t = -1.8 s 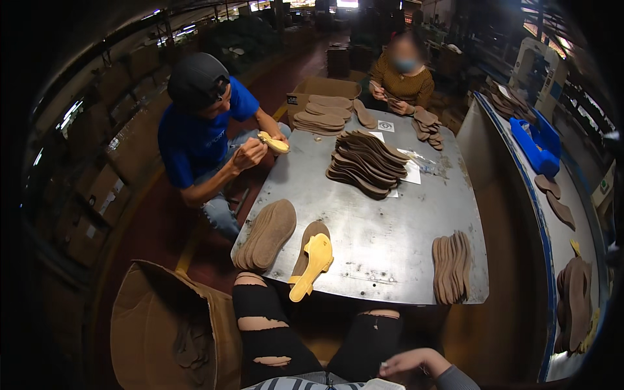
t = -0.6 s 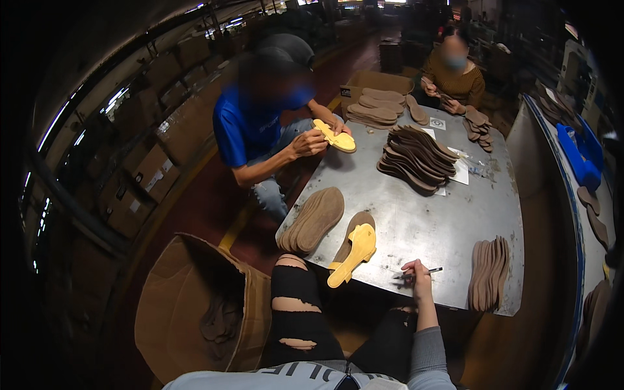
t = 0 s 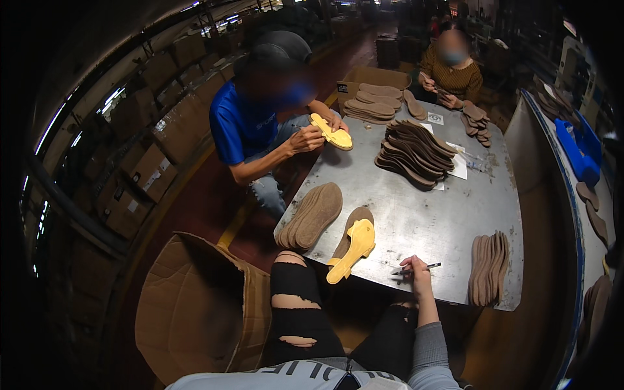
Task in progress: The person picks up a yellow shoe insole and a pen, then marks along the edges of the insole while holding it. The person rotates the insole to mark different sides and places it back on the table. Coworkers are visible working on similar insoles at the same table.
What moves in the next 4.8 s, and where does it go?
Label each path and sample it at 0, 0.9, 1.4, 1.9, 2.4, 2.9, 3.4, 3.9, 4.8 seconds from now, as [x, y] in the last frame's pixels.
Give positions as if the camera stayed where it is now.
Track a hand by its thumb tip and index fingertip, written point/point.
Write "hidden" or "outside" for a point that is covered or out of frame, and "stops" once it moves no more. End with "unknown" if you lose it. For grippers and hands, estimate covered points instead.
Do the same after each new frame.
left hand: [295, 342]/[293, 346] [292, 342]/[290, 345] [282, 361]/[282, 366] [347, 300]/[366, 300] outside outside [370, 374]/[378, 379] [356, 339]/[354, 333] [354, 332]/[353, 327]
right hand: [414, 256]/[402, 265] [411, 257]/[401, 267] [411, 258]/[401, 266] [413, 257]/[403, 266] [418, 253]/[405, 267] [425, 248]/[411, 266] [423, 249]/[408, 265] [417, 246]/[404, 262] [416, 248]/[401, 264]

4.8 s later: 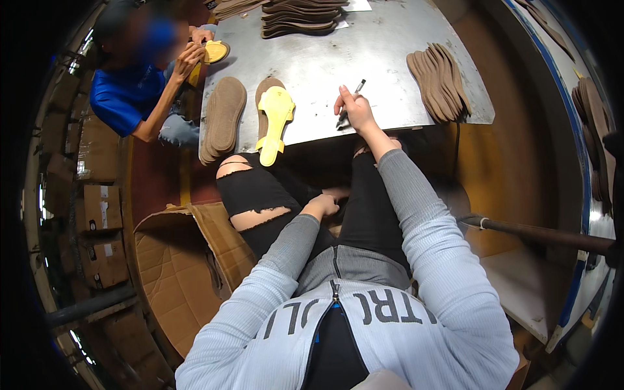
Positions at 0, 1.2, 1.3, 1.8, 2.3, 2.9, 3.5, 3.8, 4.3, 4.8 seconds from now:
yellow insole template: [275, 121] [279, 119] [282, 118] [305, 151] [310, 181] [310, 177] [325, 184] [329, 184] [323, 181] [315, 189]
brown insole: [262, 117] [263, 94] [269, 88] [271, 130] [302, 200] [303, 198] [311, 215] [313, 215] [312, 209] [304, 151]
clear pen with black grip: [351, 102] [369, 107] [369, 108] [334, 152] [343, 172] [349, 159] [380, 205] [380, 205] [371, 210] [404, 120]
left hand: [338, 209]/[336, 205] [284, 116]/[251, 98] [289, 112]/[253, 91] [281, 138]/[285, 124] [271, 160]/[299, 150] [266, 154]/[292, 143] [310, 186]/[308, 154] [314, 185]/[313, 154] [306, 175]/[308, 155] [310, 191]/[312, 166]
right hand: [341, 87]/[337, 112] [369, 91]/[351, 111] [367, 91]/[350, 110] [322, 157]/[321, 161] [315, 184]/[322, 188] [323, 176]/[324, 172] [346, 203]/[354, 198] [346, 204]/[358, 201] [345, 204]/[360, 204] [427, 105]/[393, 108]

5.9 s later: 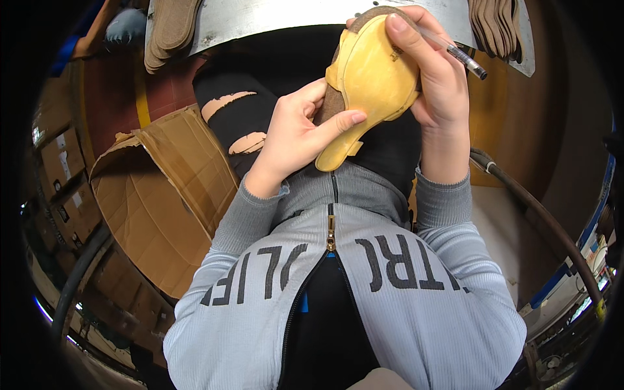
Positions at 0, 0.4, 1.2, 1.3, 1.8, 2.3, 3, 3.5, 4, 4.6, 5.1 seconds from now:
yellow insole template: [369, 90] [363, 111] [354, 131] [357, 126] [351, 121] [385, 116] [379, 106] [369, 102] [356, 117] [345, 121] [340, 115]
brown insole: [333, 103] [332, 132] [320, 154] [346, 45] [342, 53] [347, 128] [336, 120] [324, 128] [357, 53] [348, 68] [339, 36]
clear pen with black grip: [447, 45] [430, 49] [433, 55] [461, 64] [441, 69] [481, 52] [479, 52] [470, 66] [445, 72] [428, 84] [427, 62]
left hand: [362, 115]/[357, 97] [361, 138]/[357, 118] [354, 163]/[358, 134] [356, 171]/[360, 145] [349, 164]/[351, 147] [332, 145]/[355, 136] [344, 168]/[345, 123] [349, 153]/[334, 136] [345, 167]/[343, 147] [337, 165]/[339, 146] [334, 156]/[339, 101]
right hand: [395, 20]/[377, 17] [375, 38]/[364, 37] [360, 53]/[352, 49] [370, 60]/[361, 52] [377, 63]/[359, 44] [430, 29]/[411, 20] [425, 19]/[408, 13] [407, 37]/[393, 21] [391, 67]/[385, 44] [367, 93]/[364, 73] [365, 48]/[351, 31]

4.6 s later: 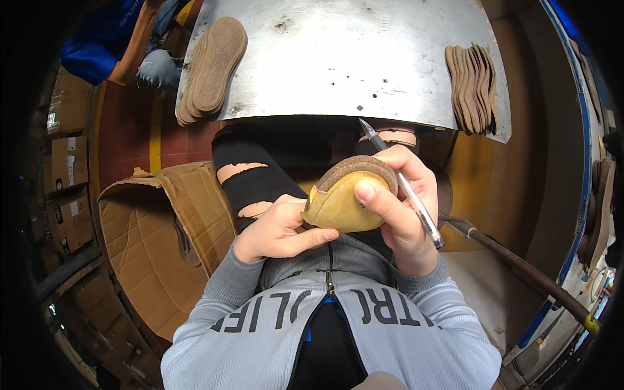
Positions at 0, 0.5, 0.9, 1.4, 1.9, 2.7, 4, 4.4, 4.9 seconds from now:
yellow insole template: [346, 205] [343, 200] [299, 143] [287, 143] [285, 131] [341, 193] [362, 174] [372, 176] [374, 176]
brown insole: [351, 166] [346, 140] [285, 179] [282, 166] [285, 169] [340, 150] [328, 175] [349, 159] [350, 157]
clear pen with black grip: [403, 182] [404, 165] [371, 184] [383, 196] [382, 205] [391, 165] [448, 151] [477, 150] [489, 157]
left hand: [337, 236]/[339, 221] [336, 229]/[342, 187] [290, 137]/[286, 107] [270, 126]/[263, 101] [275, 131]/[265, 105] [334, 225]/[339, 202] [293, 189]/[305, 193] [283, 227]/[306, 169] [288, 230]/[299, 160]
right hand: [363, 190]/[362, 174] [364, 157]/[355, 140] [339, 176]/[321, 162] [336, 212]/[330, 166] [335, 220]/[330, 173] [354, 178]/[353, 147] [415, 117]/[407, 101] [454, 107]/[442, 92] [463, 108]/[456, 91]

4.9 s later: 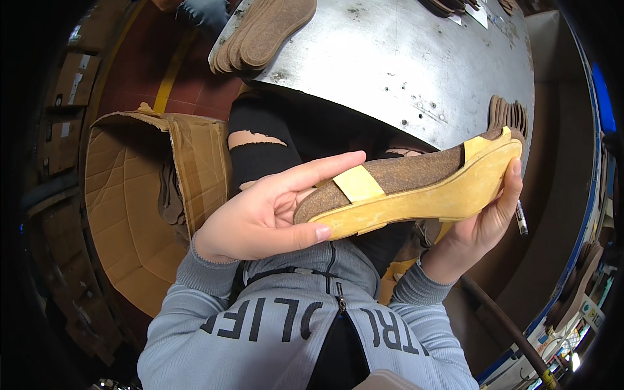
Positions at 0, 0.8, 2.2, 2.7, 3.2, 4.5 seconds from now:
yellow insole template: [429, 200] [403, 199] [383, 212] [383, 213] [381, 191] [322, 115]
brown insole: [411, 173] [362, 195] [398, 168] [398, 166] [401, 119] [310, 138]
clear pen with black grip: [520, 214] [487, 203] [453, 210] [453, 213] [457, 180] [393, 198]
left hand: [332, 230]/[359, 157] [358, 236]/[379, 189] [354, 239]/[362, 211] [352, 243]/[362, 213] [369, 215]/[377, 173] [306, 94]/[304, 69]
right hand: [514, 166]/[512, 149] [465, 166]/[461, 136] [421, 196]/[418, 172] [425, 200]/[418, 174] [428, 152]/[409, 131] [354, 205]/[356, 170]

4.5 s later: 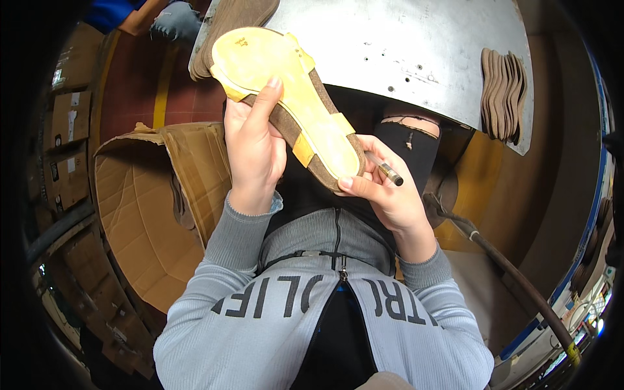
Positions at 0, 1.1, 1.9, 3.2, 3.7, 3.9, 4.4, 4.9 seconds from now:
yellow insole template: [293, 97] [366, 176] [369, 185] [311, 88] [330, 116] [360, 169] [369, 195] [371, 195]
brown insole: [285, 122] [370, 122] [376, 136] [300, 116] [314, 26] [353, 103] [374, 144] [377, 140]
clear pen with black grip: [382, 167] [437, 162] [443, 174] [400, 154] [431, 136] [444, 157] [446, 184] [444, 177]
left hand: [271, 81]/[267, 58] [354, 205]/[360, 164] [350, 224]/[359, 148] [297, 66]/[271, 33] [328, 146]/[302, 73] [343, 200]/[344, 127] [346, 227]/[361, 157] [351, 224]/[363, 161]
right hand: [341, 179]/[340, 144] [401, 151]/[392, 126] [401, 164]/[395, 136] [356, 184]/[351, 135] [419, 125]/[378, 98] [412, 132]/[383, 102] [401, 179]/[396, 148] [402, 178]/[399, 143]

